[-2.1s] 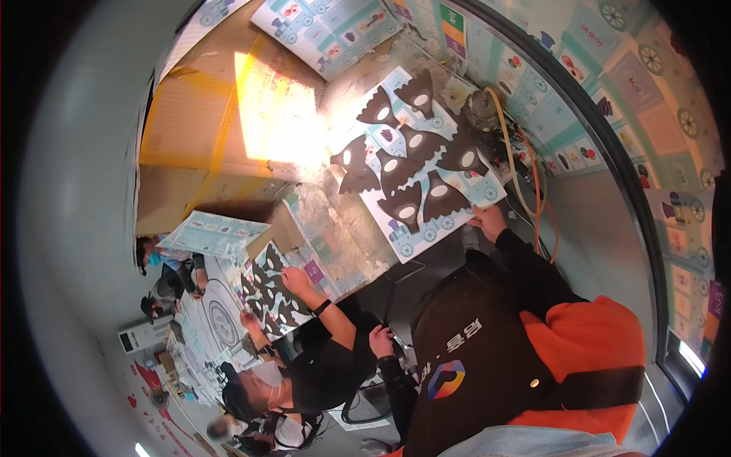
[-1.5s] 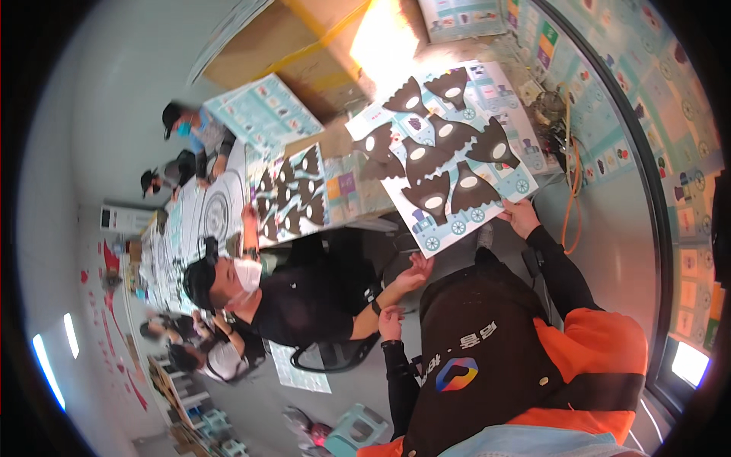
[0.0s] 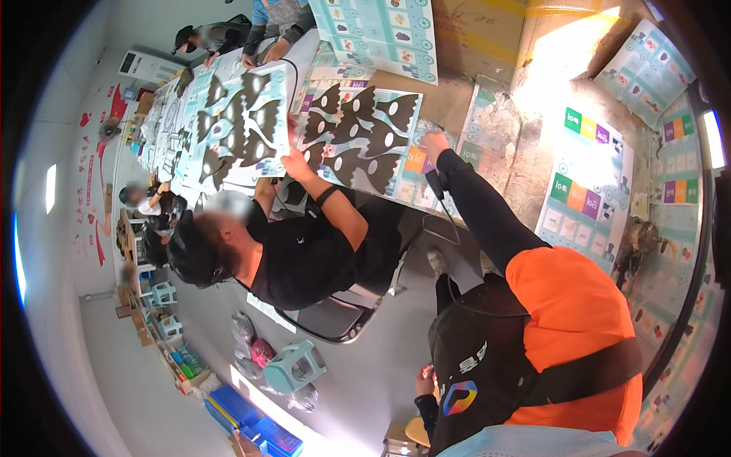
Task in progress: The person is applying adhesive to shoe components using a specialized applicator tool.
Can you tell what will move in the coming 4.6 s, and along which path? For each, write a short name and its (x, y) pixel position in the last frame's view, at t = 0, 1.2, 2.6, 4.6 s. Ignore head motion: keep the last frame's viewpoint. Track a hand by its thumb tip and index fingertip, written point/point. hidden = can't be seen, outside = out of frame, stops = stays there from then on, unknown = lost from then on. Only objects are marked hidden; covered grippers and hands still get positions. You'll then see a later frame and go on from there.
printed backing sheet with dark shoe pieces: (358, 138) (472, 164) (591, 195) (582, 187)
left hand: (431, 366)/(431, 362) (394, 302)/(398, 297) (528, 250)/(532, 243) (570, 268)/(584, 258)
right hand: (422, 149)/(425, 146) (530, 208)/(532, 201) (616, 275)/(625, 274) (605, 273)/(605, 264)

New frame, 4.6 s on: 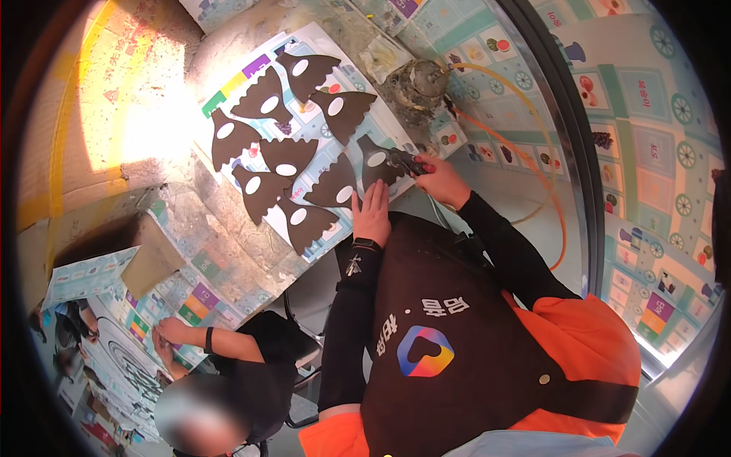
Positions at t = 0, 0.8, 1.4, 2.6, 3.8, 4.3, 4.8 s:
adhesive spray gun with hose: (407, 162) (398, 170) (408, 156) (377, 191) (382, 199) (386, 196) (381, 206)
right hand: (418, 177)/(411, 164) (411, 185)/(402, 174) (416, 172)/(411, 159) (389, 206)/(383, 199) (399, 213)/(394, 208) (400, 212)/(395, 207) (396, 216)/(388, 209)

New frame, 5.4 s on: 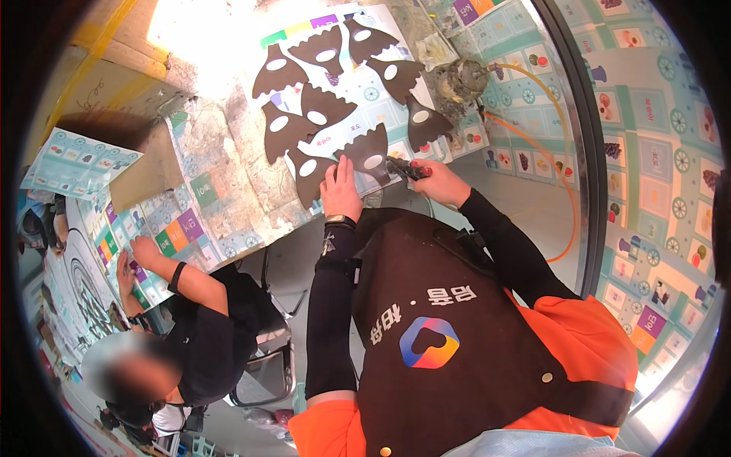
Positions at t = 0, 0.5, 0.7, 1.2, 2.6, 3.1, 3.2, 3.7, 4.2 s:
adhesive spray gun with hose: (405, 169) (401, 172) (399, 170) (329, 166) (336, 171) (336, 163) (337, 163) (336, 166) (349, 163)
left hand: (348, 189)/(348, 162) (344, 184)/(345, 158) (325, 195)/(320, 176) (326, 218)/(324, 193) stops
right hand: (417, 186)/(412, 182) (414, 188)/(407, 181) (409, 191)/(402, 183) (339, 180)/(337, 175) (345, 182)/(339, 177) (345, 178)/(340, 172) (346, 176)/(341, 171) (346, 181)/(340, 174) (357, 178)/(353, 170)

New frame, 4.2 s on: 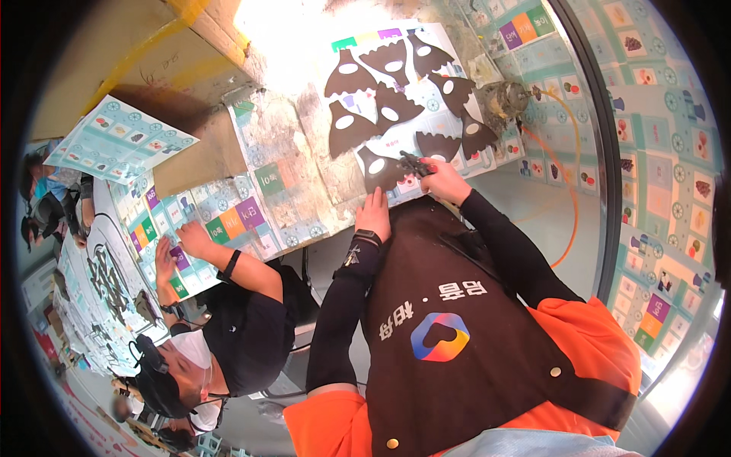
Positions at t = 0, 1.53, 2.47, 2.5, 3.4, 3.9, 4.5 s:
adhesive spray gun with hose: (415, 166) (360, 117) (366, 117) (365, 116) (363, 124) (365, 124) (362, 115)
left hand: (382, 214)/(382, 194) (351, 172)/(347, 148) stops
right hand: (423, 179)/(416, 172) (367, 132)/(365, 128) (376, 130)/(373, 131) (375, 129)/(372, 129) (374, 136)/(369, 133) (375, 136)/(371, 135) (372, 130)/(369, 127)

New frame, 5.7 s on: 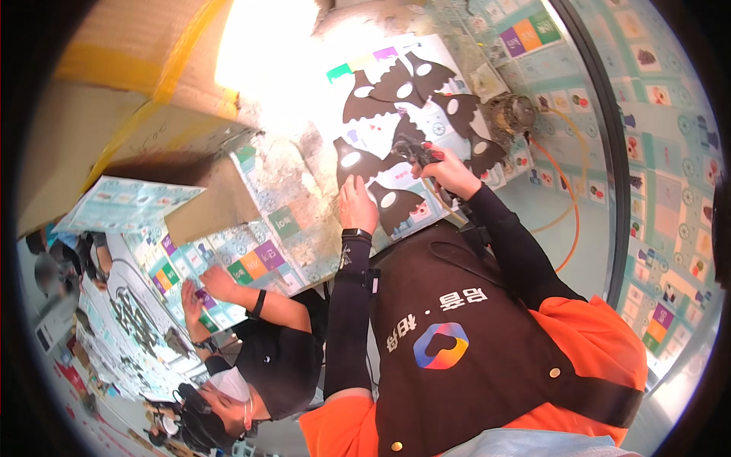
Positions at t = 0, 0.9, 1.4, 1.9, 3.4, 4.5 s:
adhesive spray gun with hose: (416, 153) (417, 154) (417, 160) (430, 156) stops
left hand: (365, 196)/(358, 177) (381, 194)/(386, 170) (386, 194)/(386, 169) stops
right hand: (425, 172)/(416, 161) (428, 170)/(423, 164) (428, 179)/(422, 170) (439, 174)/(430, 167) (437, 172)/(432, 164) (439, 172)/(434, 158)

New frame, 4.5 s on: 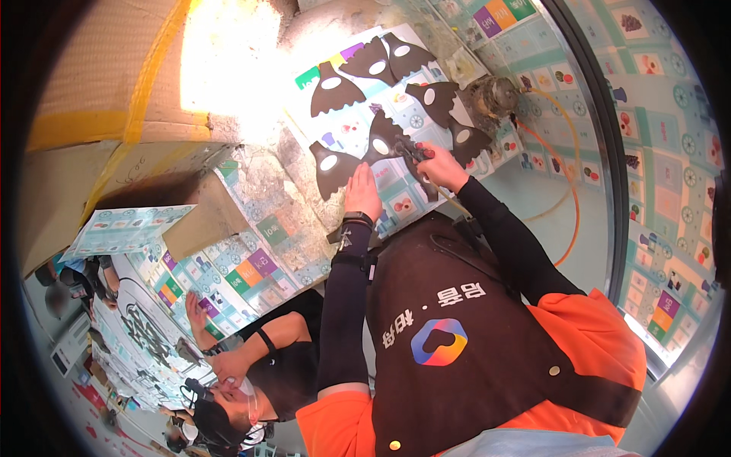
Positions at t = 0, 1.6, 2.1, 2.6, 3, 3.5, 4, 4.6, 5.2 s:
adhesive spray gun with hose: (411, 151) (442, 102) (446, 103) (445, 93) (454, 91) (452, 93) (454, 101) stops
left hand: (370, 188)/(369, 167) (442, 148)/(434, 130) stops
right hand: (419, 166)/(414, 152) (455, 118)/(442, 102) (459, 118)/(444, 103) (453, 108)/(442, 94) (462, 108)/(453, 95) (460, 111)/(451, 99) (463, 115)/(452, 107) (466, 112)/(454, 103) (461, 117)/(452, 106)

